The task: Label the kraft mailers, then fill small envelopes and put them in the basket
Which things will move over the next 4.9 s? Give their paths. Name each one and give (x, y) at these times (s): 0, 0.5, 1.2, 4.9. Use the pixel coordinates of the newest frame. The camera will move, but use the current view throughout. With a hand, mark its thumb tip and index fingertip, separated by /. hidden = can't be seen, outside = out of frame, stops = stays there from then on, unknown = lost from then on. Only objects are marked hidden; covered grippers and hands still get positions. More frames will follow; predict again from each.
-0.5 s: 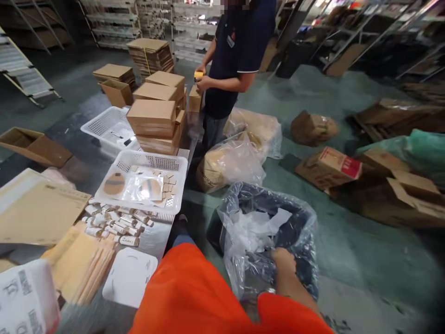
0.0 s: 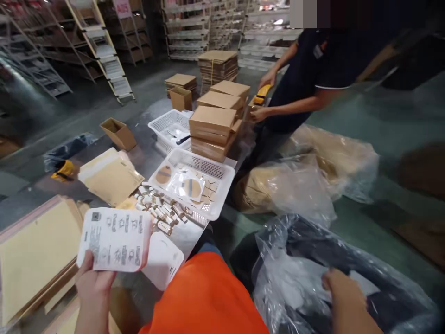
stack of white square packs: (115, 239) (132, 246) (129, 264) (150, 252)
left hand: (90, 251)/(90, 237) (113, 254)/(114, 238) (126, 264)/(132, 250) (156, 282)/(155, 288)

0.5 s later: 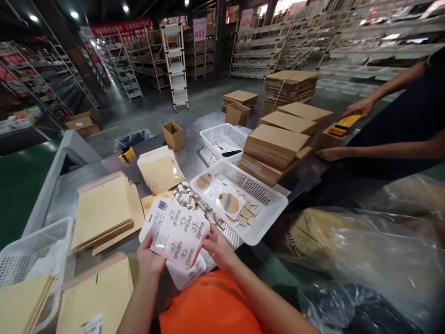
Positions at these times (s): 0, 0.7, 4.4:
stack of white square packs: (175, 232) (168, 246) (182, 245)
left hand: (153, 232)/(156, 219) (161, 245)/(166, 236) (177, 277)/(173, 282)
right hand: (206, 237)/(203, 219) (174, 269)/(170, 252) (223, 196)/(224, 193)

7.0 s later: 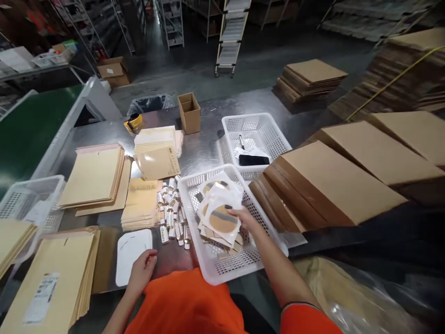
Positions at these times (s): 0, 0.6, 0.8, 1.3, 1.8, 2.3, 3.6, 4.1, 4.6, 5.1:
bunch of round patch packets: (220, 214) (205, 254) (201, 266) (198, 229) (192, 189) (170, 188) (177, 221) (141, 257) (156, 268) (142, 280)
small tan rectangular piece: hidden hidden hidden hidden hidden (217, 219) hidden hidden hidden (198, 239)
left hand: (156, 258)/(157, 256) (189, 199)/(190, 199) (181, 234)/(181, 231) (195, 226)/(186, 210) (190, 200)/(188, 191) (167, 198)/(166, 191) (158, 234)/(156, 222) unknown
right hand: (223, 212)/(222, 208) (217, 244)/(208, 233) (213, 259)/(204, 244) (221, 206)/(211, 207) (205, 219)/(207, 212) (220, 219)/(217, 213) (183, 244)/(190, 229) (169, 284)/(167, 247) (175, 269)/(174, 247) (158, 276)/(164, 249)

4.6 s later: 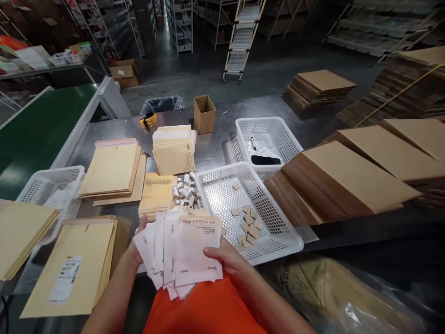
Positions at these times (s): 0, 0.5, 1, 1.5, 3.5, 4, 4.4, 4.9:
bunch of round patch packets: (184, 250) (172, 260) (156, 264) (147, 261) (203, 255) (195, 277) (189, 255) (187, 247)
white perforated basket: (246, 213) (246, 213) (246, 213) (242, 209) (243, 193) stops
left hand: (150, 214)/(169, 223) (161, 249)/(163, 235) (144, 265)/(146, 245) (139, 262)/(141, 249) (170, 255)/(180, 241) (170, 263)/(175, 248) (163, 263)/(167, 248) (165, 252)/(170, 243)
right hand: (206, 251)/(200, 234) (189, 256)/(189, 235) (194, 247)/(189, 222) (227, 263)/(227, 252) (212, 257)/(210, 238) (204, 276)/(205, 264) (195, 250)/(201, 242) (193, 240)/(202, 231)

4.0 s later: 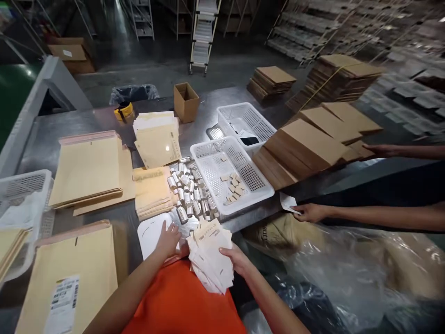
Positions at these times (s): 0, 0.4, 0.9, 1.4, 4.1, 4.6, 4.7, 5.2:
bunch of round patch packets: (211, 255) (199, 238) (195, 232) (200, 229) stops
left hand: (182, 251)/(183, 236) (175, 254)/(175, 238) (176, 243)/(177, 233) (121, 259)/(124, 250) (68, 330)/(76, 317) (73, 327)/(78, 322) unknown
right hand: (221, 250)/(217, 241) (204, 233)/(207, 224) (200, 224)/(205, 214) (198, 226)/(200, 220) (195, 226)/(203, 217) (195, 227)/(203, 218) (196, 228)/(208, 218) (204, 228)/(224, 223)

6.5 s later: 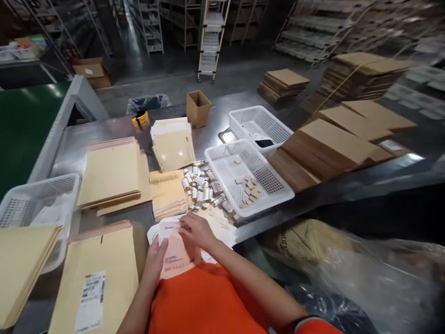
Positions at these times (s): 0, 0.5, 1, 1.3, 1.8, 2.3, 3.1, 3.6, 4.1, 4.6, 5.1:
stack of white square packs: (167, 239) (164, 251) (171, 235) (175, 230) (167, 238) (168, 246) stops
single round patch packet: (177, 254) (169, 252) (176, 239) (177, 237) (187, 236) (198, 217) (204, 222) (205, 228) (235, 205) (192, 244) (180, 247)
small tan rectangular piece: hidden (234, 192) (205, 213) (182, 230) (188, 230) (198, 218) (207, 228) (211, 234) (233, 214) (199, 249) hidden
small kraft envelope: (168, 190) (168, 190) (168, 190) (168, 190) (168, 190) (168, 190) (164, 188) (163, 223) (135, 212) (156, 228) (156, 228)
left hand: (167, 236)/(171, 232) (155, 242)/(150, 238) (164, 232)/(157, 230) (171, 228)/(166, 225) (182, 239)/(180, 238) (190, 222)/(192, 228) (150, 187)/(150, 191) (169, 229)/(167, 234) (128, 214)/(126, 226) (170, 250)/(173, 250) (167, 241)/(169, 248)
right hand: (180, 229)/(179, 227) (236, 192)/(235, 194) unknown

